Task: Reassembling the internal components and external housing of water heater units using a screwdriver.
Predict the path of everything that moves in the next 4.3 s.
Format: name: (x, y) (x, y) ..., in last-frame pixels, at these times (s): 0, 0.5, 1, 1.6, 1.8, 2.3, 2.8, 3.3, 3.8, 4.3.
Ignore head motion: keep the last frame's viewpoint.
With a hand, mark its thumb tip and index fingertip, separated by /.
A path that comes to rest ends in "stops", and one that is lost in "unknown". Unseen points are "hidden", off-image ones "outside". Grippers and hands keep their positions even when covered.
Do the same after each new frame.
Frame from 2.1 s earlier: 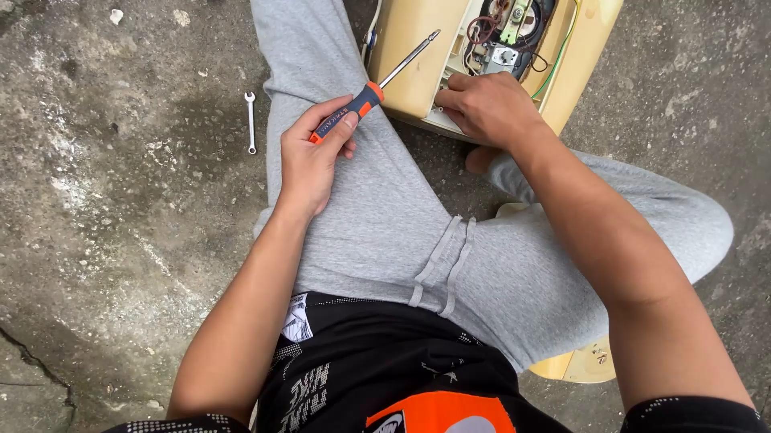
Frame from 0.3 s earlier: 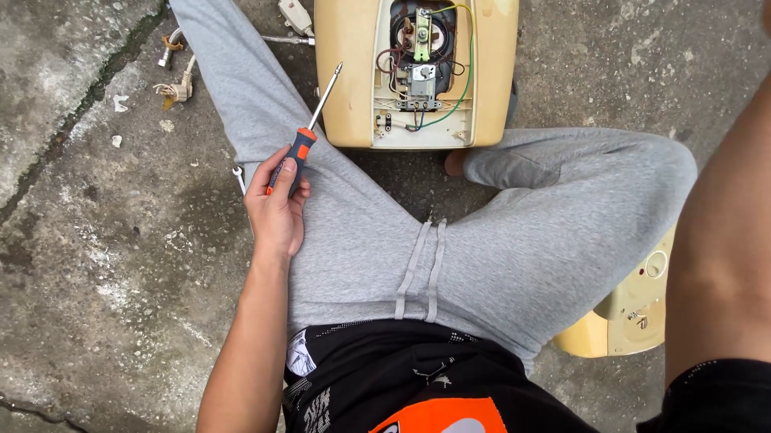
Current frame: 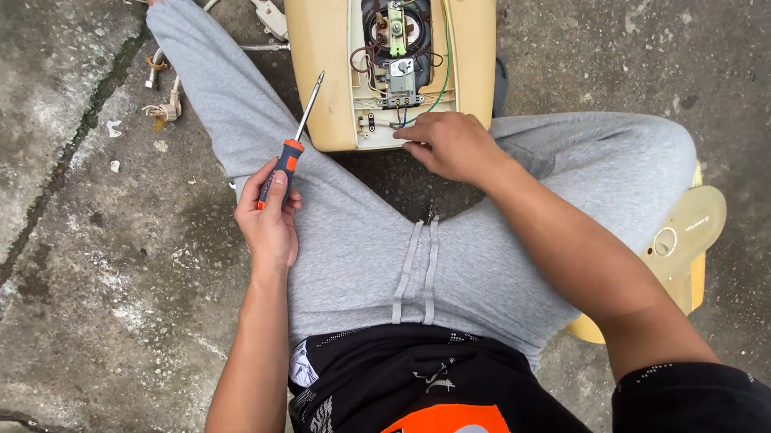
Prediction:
orange and gray screwdriver: (290, 152) (345, 168) (432, 75) (430, 77) (438, 75) (423, 82) (420, 94) (422, 93) (439, 67) (415, 116)
left hand: (280, 173)/(273, 160) (345, 189)/(334, 169) (389, 166)/(368, 139) (394, 134)/(359, 134) (383, 138)/(359, 128) (379, 143)/(356, 126) (382, 142)/(357, 127) (383, 143)/(358, 126) (340, 129)/(343, 114) (361, 147)/(362, 132)
right hand: (417, 135)/(406, 125) (365, 165)/(343, 133) (409, 77)/(413, 70) (410, 87)/(416, 73) (414, 89)/(417, 76) (403, 92)/(405, 87) (403, 107)/(403, 96) (405, 108)/(405, 97) (416, 81)/(418, 60) (402, 128)/(400, 112)

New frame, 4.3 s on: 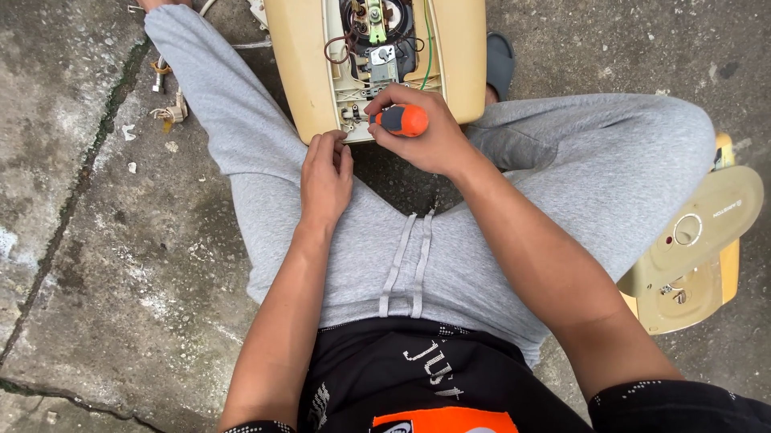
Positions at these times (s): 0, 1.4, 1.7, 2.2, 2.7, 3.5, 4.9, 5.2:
orange and gray screwdriver: (388, 119) (401, 137) (407, 135) (415, 142) (399, 150) (394, 141) (401, 95) (392, 82)
left hand: (347, 150)/(347, 136) (358, 150)/(355, 143) (355, 149)/(351, 136) (351, 151)/(347, 137) (352, 151)/(350, 138) (354, 155)/(354, 146) (352, 160)/(356, 150) (354, 162)/(356, 152)
right hand: (376, 132)/(372, 116) (389, 136)/(396, 131) (396, 137)/(399, 131) (402, 148)/(402, 134) (394, 160)/(387, 145) (385, 151)/(385, 134) (396, 112)/(391, 97) (383, 104)/(381, 88)

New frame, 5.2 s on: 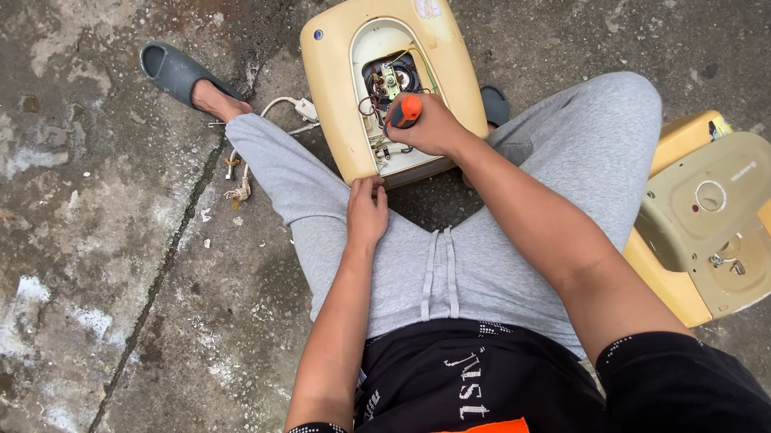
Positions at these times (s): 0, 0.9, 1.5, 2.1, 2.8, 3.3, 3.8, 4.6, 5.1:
orange and gray screwdriver: (398, 117) (408, 112) (499, 115) (516, 132) (490, 118) (426, 145) (409, 143) (362, 111) (359, 101)
small cream-colored scrap: hidden hidden hidden hidden hidden (344, 188) (318, 193) hidden hidden
left hand: (382, 190)/(383, 183) (384, 181)/(386, 169) (392, 153)/(388, 151) (377, 147)/(373, 147) (335, 135)/(336, 139) (337, 186)/(338, 190) (313, 194)/(314, 195) (285, 322)/(283, 321) (274, 328)/(268, 323)
right hand: (394, 133)/(391, 123) (404, 127)/(408, 118) (490, 129)/(488, 110) (507, 142)/(508, 126) (477, 129)/(478, 114) (416, 152)/(414, 142) (394, 150)/(400, 132) (366, 124)/(360, 106) (355, 115)/(361, 102)

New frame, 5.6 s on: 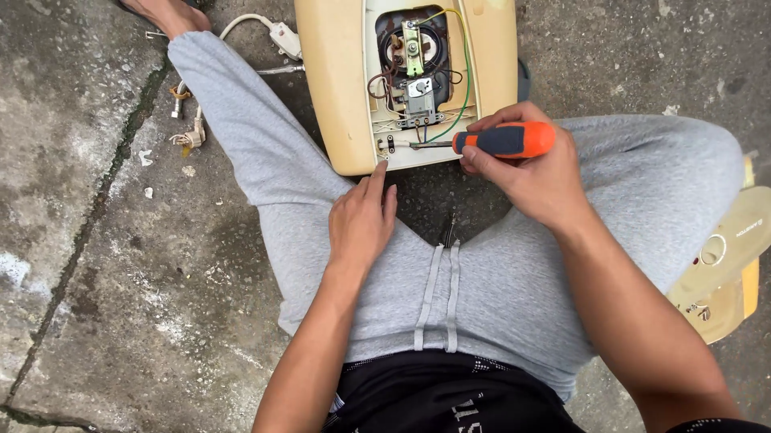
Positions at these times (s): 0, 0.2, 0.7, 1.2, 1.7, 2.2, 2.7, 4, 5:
orange and gray screwdriver: (479, 142) (514, 149) (506, 152) (457, 160) (425, 171) (423, 175) (432, 176) (462, 177) (473, 230)
left hand: (387, 188)/(381, 166) (393, 176)/(385, 154) (376, 169)/(371, 163) (361, 176)/(350, 147) (367, 175)/(355, 145) (368, 176)/(357, 145) (367, 176)/(357, 146) (373, 174)/(359, 163) (392, 198)/(392, 172)
right hand: (466, 152)/(486, 133) (494, 154)/(519, 141) (493, 160)/(508, 140) (440, 166)/(466, 156) (413, 175)/(439, 175) (410, 180)/(434, 174) (426, 174)/(445, 172) (456, 186)/(477, 178) (464, 240)/(484, 227)

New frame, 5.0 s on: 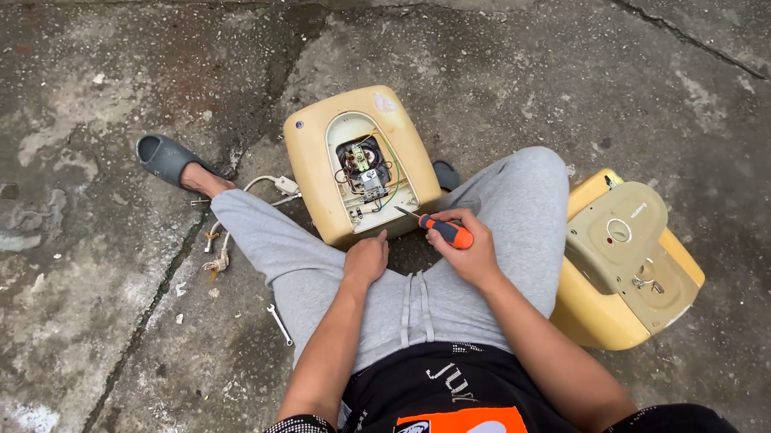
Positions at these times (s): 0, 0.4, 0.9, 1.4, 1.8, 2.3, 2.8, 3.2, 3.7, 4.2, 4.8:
orange and gray screwdriver: (434, 225) (426, 268) (430, 402) (561, 418) (567, 427) (542, 424) (525, 409) (525, 407) (512, 401) (487, 399) (492, 400)
left hand: (386, 243)/(384, 227) (383, 244)/(403, 234) (154, 316)/(181, 310) (462, 430)/(489, 408) outside/(495, 416) outside/(492, 417) (442, 425)/(471, 400) (439, 424)/(468, 402) (447, 424)/(461, 395) (413, 413)/(417, 408) (427, 416)/(428, 405)
right hand: (429, 233)/(440, 222) (457, 295)/(445, 269) (445, 427)/(429, 406) outside/(593, 415) outside/(593, 426) (579, 426)/(551, 396) (552, 419)/(544, 390) (555, 410)/(542, 390) (546, 412)/(531, 383) (516, 420)/(505, 394) (517, 415)/(509, 392)

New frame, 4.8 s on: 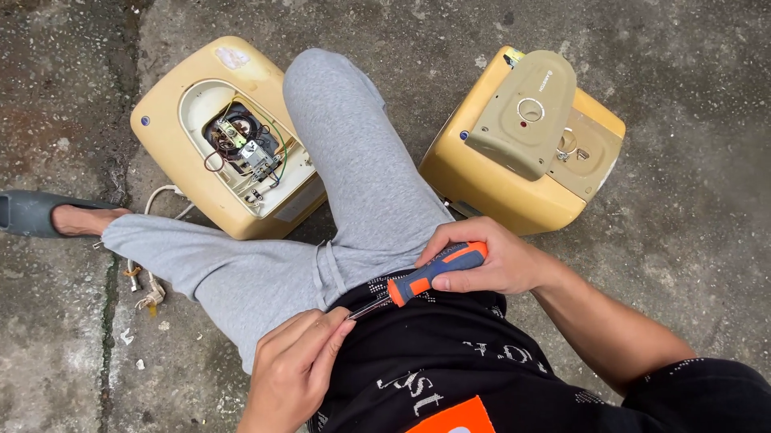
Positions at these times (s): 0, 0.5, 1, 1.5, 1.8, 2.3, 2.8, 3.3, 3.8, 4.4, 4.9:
orange and gray screwdriver: (411, 285) (383, 266) (293, 273) (276, 287) (265, 309) (265, 280) (245, 299) (253, 263) (235, 246) (250, 236) (264, 229)
olive-beige cover panel with dial: (526, 113) (526, 113) (526, 113) (526, 113) (526, 113) (526, 113) (513, 128) (554, 97) outside (244, 149) (257, 149)
left hand: (350, 329)/(349, 319) (303, 295)/(293, 276) (251, 264)/(291, 265) (213, 303)/(230, 286) (176, 328)/(210, 318) (218, 270)/(253, 260) (220, 290)/(232, 284) (248, 245)/(247, 245) (233, 233)/(228, 228) (240, 217)/(242, 214) (260, 211)/(265, 215)
right hand: (442, 287)/(428, 271) (425, 270)/(405, 248) (332, 282)/(316, 263) (298, 265)/(292, 271) (294, 296)/(280, 294) (318, 309)/(293, 283) (544, 168)/(533, 181) (567, 144)/(577, 153) (465, 2)/outside (296, 148)/(300, 147) (319, 149)/(322, 157)

